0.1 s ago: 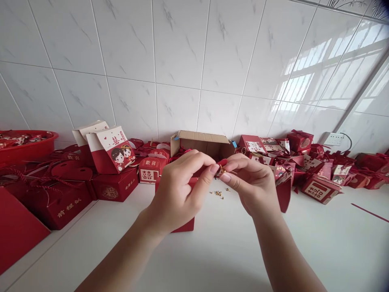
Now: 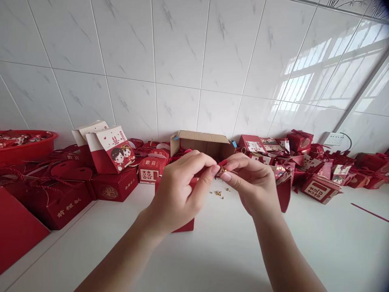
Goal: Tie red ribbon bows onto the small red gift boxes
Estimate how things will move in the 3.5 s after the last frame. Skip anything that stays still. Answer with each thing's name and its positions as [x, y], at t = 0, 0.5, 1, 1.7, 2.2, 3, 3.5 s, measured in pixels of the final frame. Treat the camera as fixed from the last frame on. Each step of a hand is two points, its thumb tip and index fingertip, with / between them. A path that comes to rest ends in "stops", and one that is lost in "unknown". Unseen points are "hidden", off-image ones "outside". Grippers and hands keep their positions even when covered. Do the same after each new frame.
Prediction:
plain red gift box: [179, 213] [179, 213] [188, 197] [191, 190] [195, 198] stops
red ribbon strap with gold stud: [221, 167] [213, 191] [214, 208] [206, 187] [206, 194] [210, 192] [211, 191]
left hand: [215, 170]/[219, 180] [179, 179]/[181, 166] [189, 182]/[188, 166] [197, 171]/[190, 175] [208, 176]/[205, 177] [209, 175]/[208, 177] [210, 172]/[209, 174]
right hand: [222, 177]/[227, 172] [227, 179]/[233, 169] [219, 182]/[224, 176] [201, 178]/[205, 175] [212, 175]/[211, 179] [216, 174]/[216, 178] [216, 173]/[214, 174]

